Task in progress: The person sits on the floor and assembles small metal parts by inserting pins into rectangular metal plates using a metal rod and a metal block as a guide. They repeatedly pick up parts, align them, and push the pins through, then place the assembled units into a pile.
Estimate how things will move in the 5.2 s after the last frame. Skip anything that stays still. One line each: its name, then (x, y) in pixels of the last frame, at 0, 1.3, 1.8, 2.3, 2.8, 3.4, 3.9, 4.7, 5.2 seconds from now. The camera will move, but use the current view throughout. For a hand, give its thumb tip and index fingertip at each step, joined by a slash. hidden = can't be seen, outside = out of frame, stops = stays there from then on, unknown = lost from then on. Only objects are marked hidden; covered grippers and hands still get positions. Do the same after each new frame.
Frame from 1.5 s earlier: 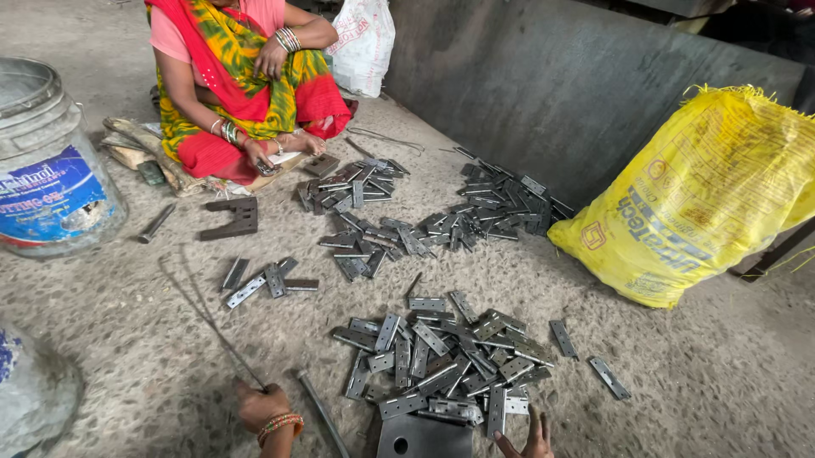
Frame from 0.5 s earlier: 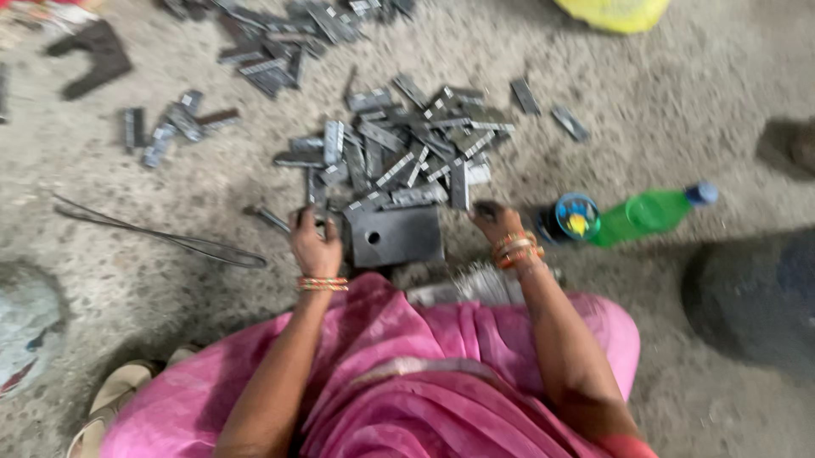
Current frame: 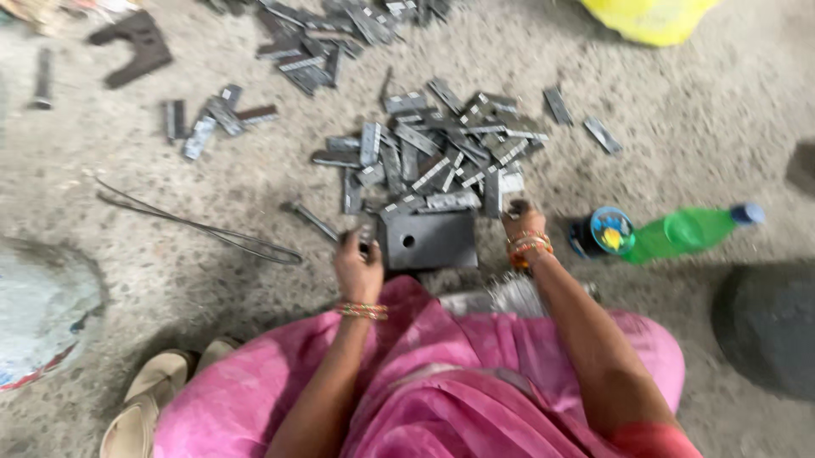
steel hinge with holes: (493, 193) (459, 240) (452, 243) (446, 246) (451, 251) (458, 246) (451, 236) (447, 243) (445, 253)
left hand: (374, 242)/(365, 226) (467, 263)/(460, 247) (445, 230)/(449, 216) (442, 264)/(436, 244) (439, 249)/(434, 247) (395, 189)/(380, 189) (295, 23)/(292, 10) outside unknown
right hand: (495, 202)/(509, 189) (468, 247)/(470, 230) (503, 217)/(507, 207) (448, 236)/(464, 232) (452, 240)/(453, 236) (466, 231)/(460, 231) (459, 232)/(473, 212) (447, 236)/(469, 213) (450, 250)/(469, 230)

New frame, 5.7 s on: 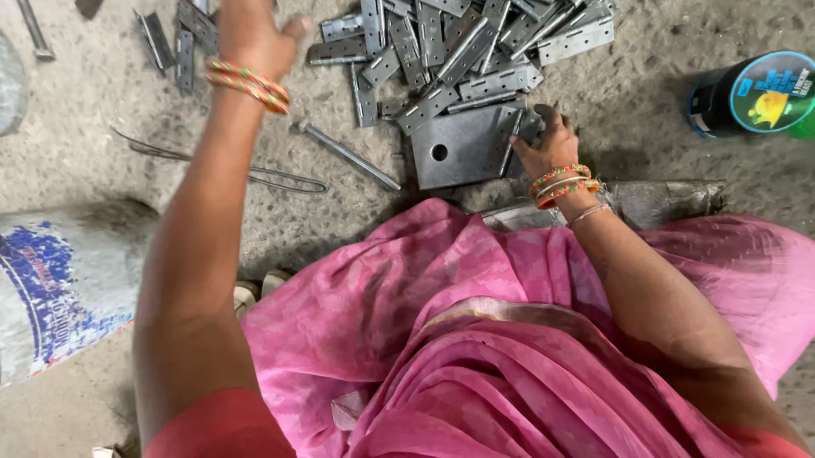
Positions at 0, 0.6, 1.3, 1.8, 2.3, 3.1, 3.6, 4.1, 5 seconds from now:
steel hinge with holes: (364, 94) (361, 93) outside hidden hidden hidden hidden hidden hidden
steel hinge with holes: (427, 109) (427, 109) (427, 109) (427, 109) (427, 109) (427, 109) (439, 110) (414, 145) hidden
left hand: (304, 29)/outside (380, 103)/(353, 95) outside outside outside unknown
right hand: (512, 136)/(540, 102) (504, 135)/(529, 100) (515, 136)/(540, 103) (514, 137)/(539, 104) (511, 135)/(539, 102) (512, 133)/(548, 94) (508, 119)/(543, 83) (505, 130)/(539, 95) (502, 108)/(517, 93)

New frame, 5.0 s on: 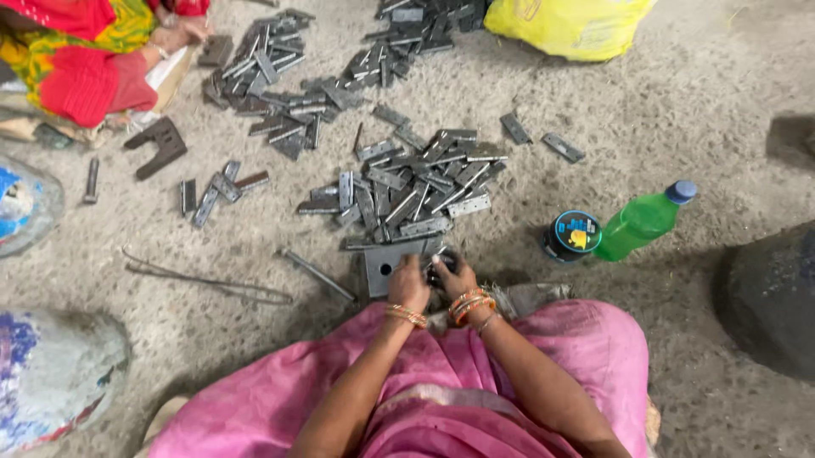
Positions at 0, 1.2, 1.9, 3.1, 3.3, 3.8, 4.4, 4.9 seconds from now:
left hand: (418, 270)/(419, 250) (425, 259)/(427, 260) (430, 282)/(425, 259) (295, 256)/(297, 252) (298, 261)/(296, 259) (366, 267)/(325, 239) (376, 262)/(337, 226) (379, 254)/(339, 218)
right hand: (432, 254)/(443, 248) (442, 253)/(442, 250) (448, 261)/(456, 248) (254, 196)/(217, 159) (340, 146)/(329, 99) (437, 229)/(455, 182) (429, 237)/(444, 200) (405, 223)/(421, 184)

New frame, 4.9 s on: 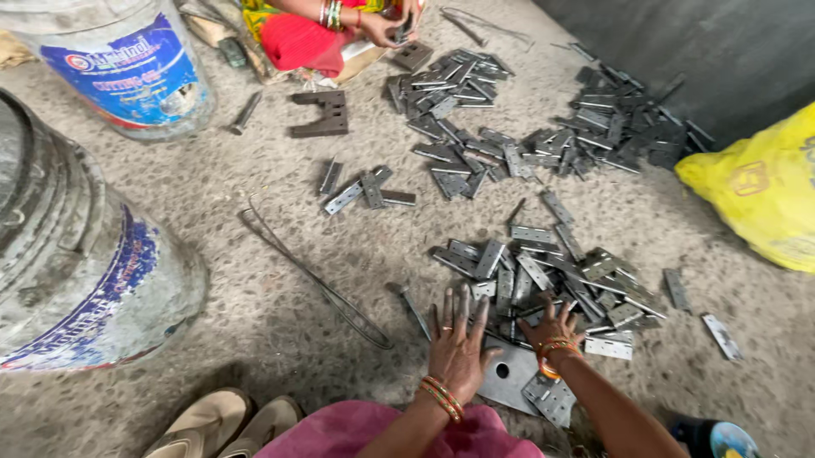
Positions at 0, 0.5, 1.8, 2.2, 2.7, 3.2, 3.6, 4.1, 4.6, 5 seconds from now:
dark steel hinge: hidden hidden hidden hidden hidden hidden (539, 321) (478, 335) (489, 344) (489, 347)
left hand: (500, 351)/(484, 294) (493, 346)/(475, 292) (464, 349)/(447, 303) (466, 342)/(450, 298) (458, 348)/(443, 310) (477, 356)/(463, 311) (481, 355)/(464, 317) (466, 346)/(467, 337) (484, 342)/(484, 347) (477, 341)/(481, 349)
right hand: (512, 316)/(545, 287) (533, 305)/(549, 284) (529, 381)/(524, 363) (530, 375)/(519, 350) (556, 382)/(570, 361) (520, 347)/(514, 326) (539, 306)/(543, 295) (482, 320)/(490, 309) (500, 335)/(507, 316) (500, 344)/(508, 325)

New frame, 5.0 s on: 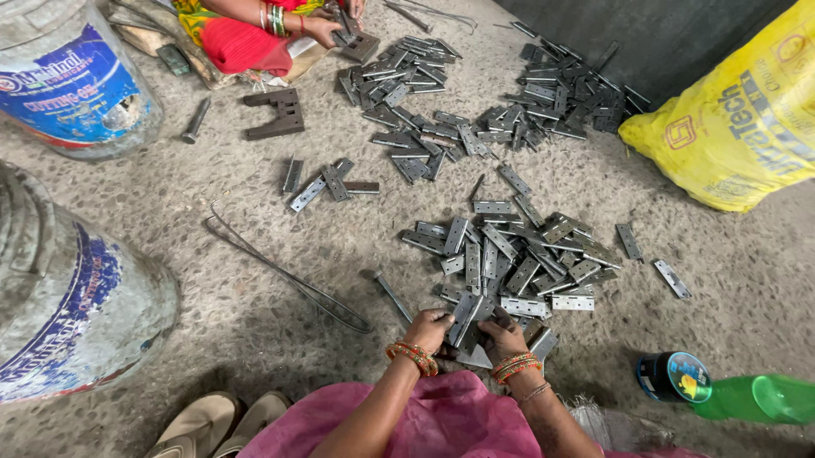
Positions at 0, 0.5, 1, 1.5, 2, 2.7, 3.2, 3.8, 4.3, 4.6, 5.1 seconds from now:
dark steel hinge: (465, 319) (510, 344) (510, 344) (510, 344) (510, 344) hidden hidden hidden hidden hidden hidden
shiny steel hinge: (573, 303) (573, 303) (573, 303) (576, 308) (572, 317) (471, 319) (474, 322) (476, 304) (530, 349) stops
left hand: (454, 316)/(459, 323) (452, 322)/(453, 324) (430, 332)/(435, 332) (447, 329)/(446, 328) (455, 328)/(453, 327) (470, 351)/(455, 327) (479, 350)/(470, 348) (486, 325)/(470, 320) (462, 336)/(460, 334) (453, 339)/(455, 339) (458, 335)/(460, 333)
right hand: (475, 314)/(481, 296) (532, 338)/(541, 309) (545, 337)/(562, 318) (561, 311)/(564, 283) (566, 314)/(580, 308) (488, 312)/(486, 304) (488, 302)/(476, 304) (502, 293)/(495, 297) (558, 324)/(556, 322) (560, 331)/(568, 320) (524, 301)/(552, 301)

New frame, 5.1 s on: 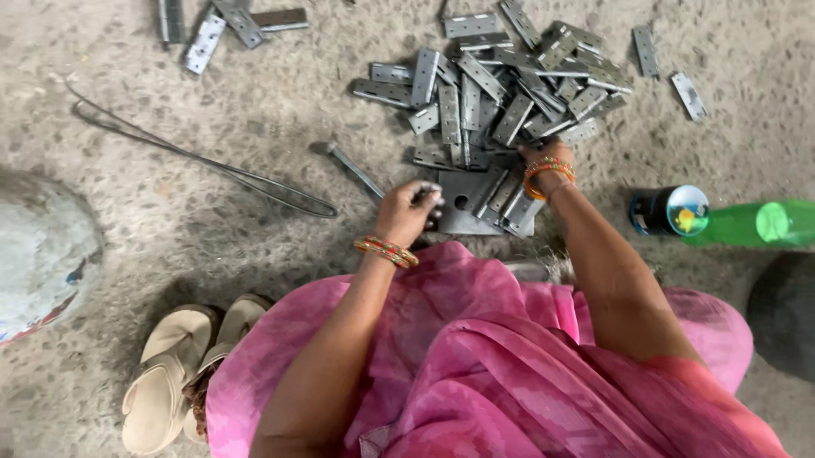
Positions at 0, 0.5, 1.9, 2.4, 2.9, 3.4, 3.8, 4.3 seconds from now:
dark steel hinge: hidden hidden hidden hidden (460, 101) (441, 164) (456, 186) (466, 178)
left hand: (436, 194)/(438, 191) (436, 193)/(438, 193) (427, 196)/(427, 193) (432, 193)/(428, 188) (431, 186)/(426, 181) (422, 168)/(424, 176) (447, 189)/(445, 189) (455, 191)/(458, 178)
right hand: (510, 139)/(542, 134) (522, 137)/(540, 125) (501, 150)/(509, 136) (429, 127)/(448, 65) (441, 110)/(460, 68) (419, 164)/(439, 134) (460, 176)/(485, 144) (483, 154)/(484, 150)

